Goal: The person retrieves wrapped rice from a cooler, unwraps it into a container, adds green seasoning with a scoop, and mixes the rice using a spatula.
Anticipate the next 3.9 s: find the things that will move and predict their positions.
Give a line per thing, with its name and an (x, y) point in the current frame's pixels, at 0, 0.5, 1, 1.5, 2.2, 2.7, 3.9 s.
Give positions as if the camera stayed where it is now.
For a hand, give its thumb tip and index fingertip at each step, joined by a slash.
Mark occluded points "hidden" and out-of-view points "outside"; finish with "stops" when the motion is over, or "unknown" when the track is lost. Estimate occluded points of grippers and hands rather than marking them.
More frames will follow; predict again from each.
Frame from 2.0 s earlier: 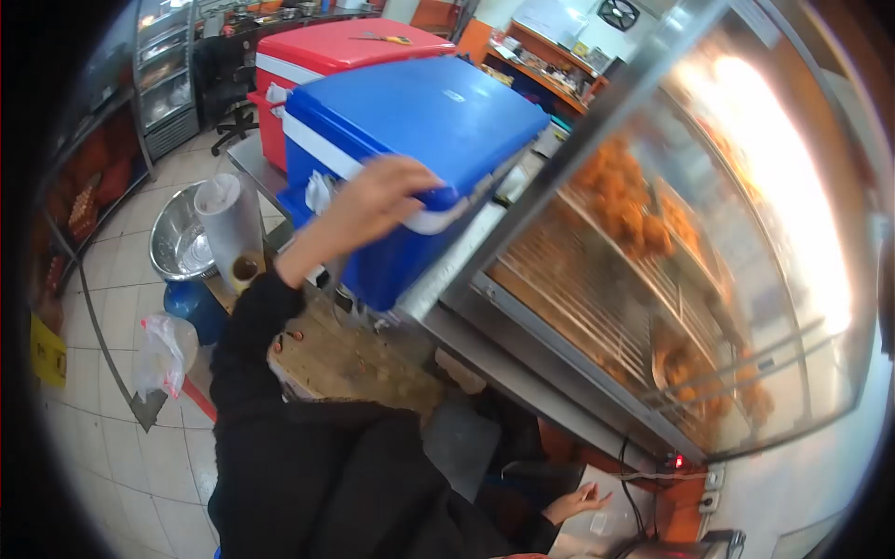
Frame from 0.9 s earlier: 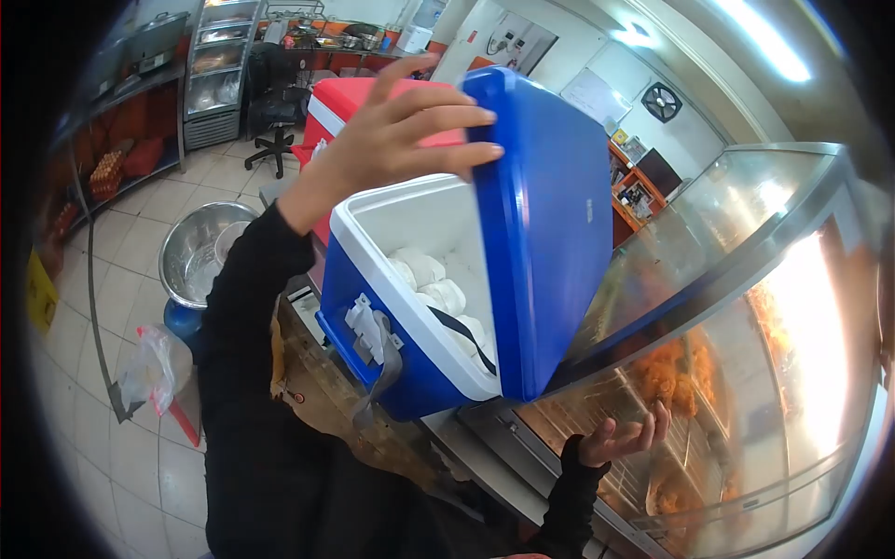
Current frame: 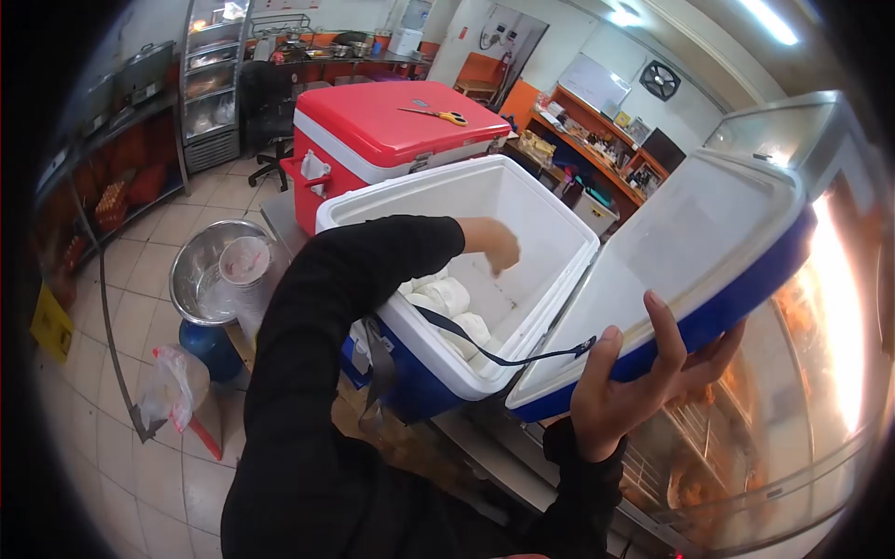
blue cooler lid: (671, 279) (679, 280) (679, 279) (676, 273) (669, 267) (667, 272) (481, 249)
white wrapped rice packet: hidden hidden hidden (470, 320) (464, 323) (481, 264) hidden
left hand: (496, 281)/(502, 267) (440, 317)/(461, 295) (445, 307)/(456, 284) (455, 321)/(488, 327) (487, 340)/(483, 340) (501, 291)/(510, 274) unknown
right hand: (632, 339)/(660, 294) (632, 340)/(647, 302) (628, 341)/(648, 307) (621, 342)/(645, 321) (618, 344)/(646, 329) (622, 339)/(638, 323) (463, 243)/(451, 197)

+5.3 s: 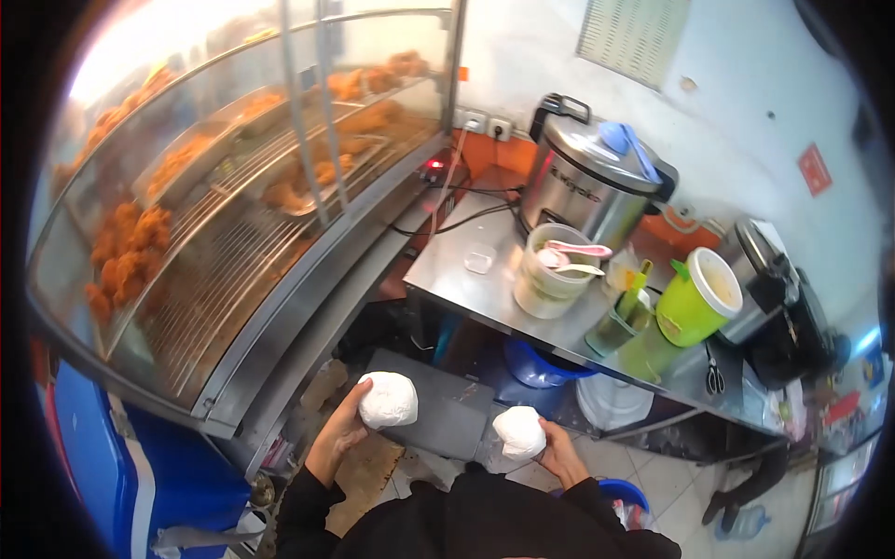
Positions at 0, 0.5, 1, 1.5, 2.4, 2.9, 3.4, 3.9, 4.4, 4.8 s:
white wrapped rice packet: (519, 432) (613, 419) (663, 404) (647, 363) (640, 360) (692, 334) (619, 240) (607, 297) (696, 236) (712, 319)
white wrapped rice packet: (389, 400) (530, 357) (567, 338) (588, 330) stops
pink scoop and white spatula: (571, 259) (571, 259) (571, 259) (571, 259) (570, 240) (600, 215) (596, 228) (605, 214) (681, 192) (664, 224)
left hand: (368, 381)/(387, 380) (531, 340)/(534, 345) (568, 322)/(547, 330) (599, 303)/(605, 271) (588, 259)/(595, 247) (601, 226)/(610, 209) (590, 236)/(603, 220) (598, 233)/(603, 219) (646, 189)/(629, 185) (638, 202)/(625, 200)
right hand: (541, 420)/(523, 413) (632, 412)/(609, 408) (681, 402)/(665, 396) (664, 359)/(646, 352) (658, 355)/(635, 349) (704, 331)/(688, 320) (628, 265)/(619, 246) (618, 313)/(604, 298) (700, 260)/(698, 237) (707, 331)/(714, 304)

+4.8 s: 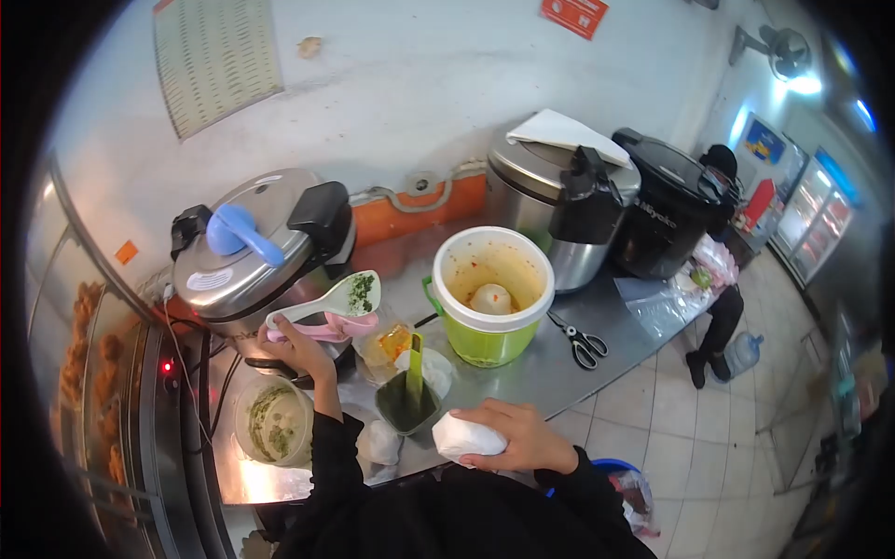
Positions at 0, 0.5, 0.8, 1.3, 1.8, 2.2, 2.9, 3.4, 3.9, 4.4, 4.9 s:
white wrapped rice packet: (467, 436) (493, 430) (446, 429) (319, 437) (305, 479) (297, 464) (256, 409) (264, 402) (257, 406) (249, 416) (254, 409)
pink scoop and white spatula: (329, 310) (351, 353) (371, 371) stops
left hand: (276, 317)/(269, 320) (319, 367)/(311, 375) (344, 395)/(342, 398) (329, 466)/(311, 436) (325, 509)/(303, 471) (312, 496)/(296, 459) (251, 436)/(242, 427) (261, 429)/(251, 427) (241, 420)/(239, 415) (231, 423)/(226, 419) (228, 400)/(228, 399)
right hand: (468, 459)/(456, 413) (489, 441)/(496, 401) (447, 439)/(447, 398) (317, 433)/(310, 401) (310, 475)/(288, 448) (292, 458)/(278, 432) (251, 396)/(248, 368) (258, 380)/(257, 360) (248, 395)/(241, 367) (244, 409)/(236, 380) (275, 416)/(240, 376)

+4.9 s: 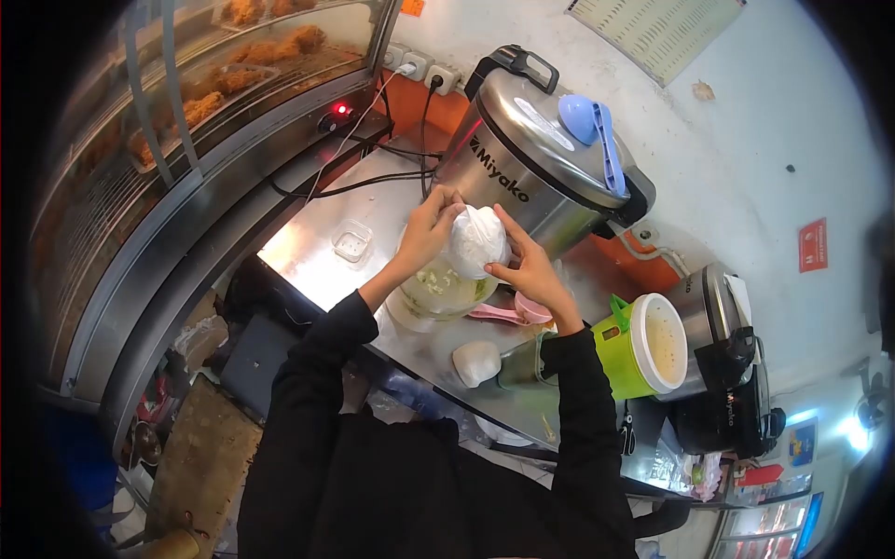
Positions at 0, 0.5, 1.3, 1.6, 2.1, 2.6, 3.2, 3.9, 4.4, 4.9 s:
white wrapped rice packet: (475, 242) (470, 251) (478, 242) (474, 246) (463, 236) (455, 239) (459, 242) (464, 242) (459, 248) (463, 257)
left hand: (460, 207)/(457, 207) (461, 211)/(461, 216) (441, 203)/(467, 211) (454, 216)/(471, 225) (450, 203)/(467, 210) (458, 222)/(465, 214) (464, 224)/(467, 216) (461, 219)/(469, 219) (451, 212)/(460, 224) (456, 224)/(459, 234)
right hand: (489, 267)/(499, 208) (500, 279)/(490, 229) (520, 231)/(499, 226) (502, 233)/(491, 227) (496, 220)/(473, 214) (468, 244)/(471, 212) (490, 222)/(473, 216) (489, 238)/(478, 223) (484, 249)/(477, 229) (484, 248)/(473, 235)

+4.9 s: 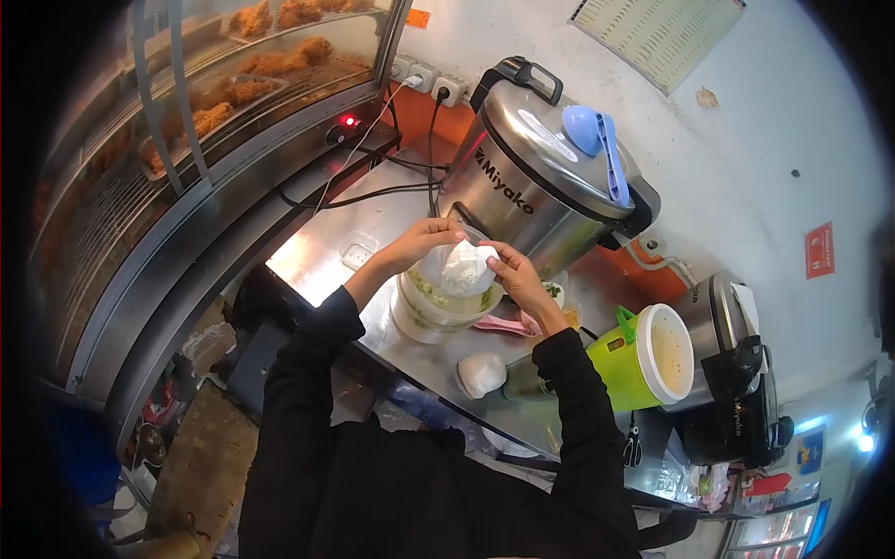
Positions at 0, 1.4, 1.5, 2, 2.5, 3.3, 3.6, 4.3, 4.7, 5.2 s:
white wrapped rice packet: (467, 268) (463, 271) (463, 273) (450, 290) (443, 288) (467, 267) (465, 263) (479, 244) (491, 235) (520, 249)
left hand: (460, 236)/(463, 246) (475, 264)/(465, 250) (472, 262)/(465, 251) (462, 242)/(463, 233) (459, 238)/(461, 232) (466, 241)/(461, 240) (462, 232)/(457, 231) (446, 216)/(452, 218) stops
right hand: (488, 260)/(478, 247) (475, 259)/(475, 259) (475, 260)/(475, 259) (454, 291)/(453, 280) (451, 294)/(448, 282) (500, 234)/(499, 219) (493, 242)/(495, 223) (505, 245)/(508, 240) (515, 249)/(512, 247) (552, 255)/(548, 244)

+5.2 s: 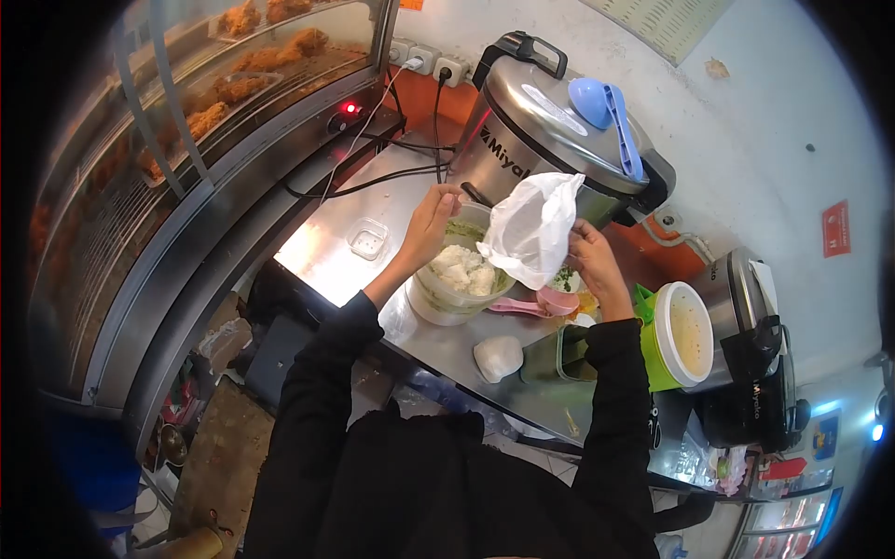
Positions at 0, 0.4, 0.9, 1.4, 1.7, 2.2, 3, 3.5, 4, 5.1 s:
white wrapped rice packet: (533, 228) (598, 266) (578, 282) stops
white wrapped rice packet: (498, 358) (498, 358) (498, 358) (492, 361) (495, 366) (496, 375) (474, 383) (468, 369) (439, 364) (453, 357)
left hand: (447, 196)/(457, 194) (451, 196)/(458, 196) (431, 230)/(430, 218) (476, 367)/(474, 348) (482, 369)/(479, 347) (475, 382)/(477, 371) (451, 370)/(443, 363) (435, 336)/(436, 330) (426, 351)/(444, 334) (444, 354)/(439, 341)
right hand: (564, 233)/(560, 222) (627, 279)/(627, 265) (517, 369)/(528, 334) (483, 366)/(494, 340) (510, 357)/(495, 348) (516, 362)/(494, 359) (490, 368)/(474, 366) (493, 361)/(473, 357) (446, 385)/(466, 343) (459, 370)/(464, 360)

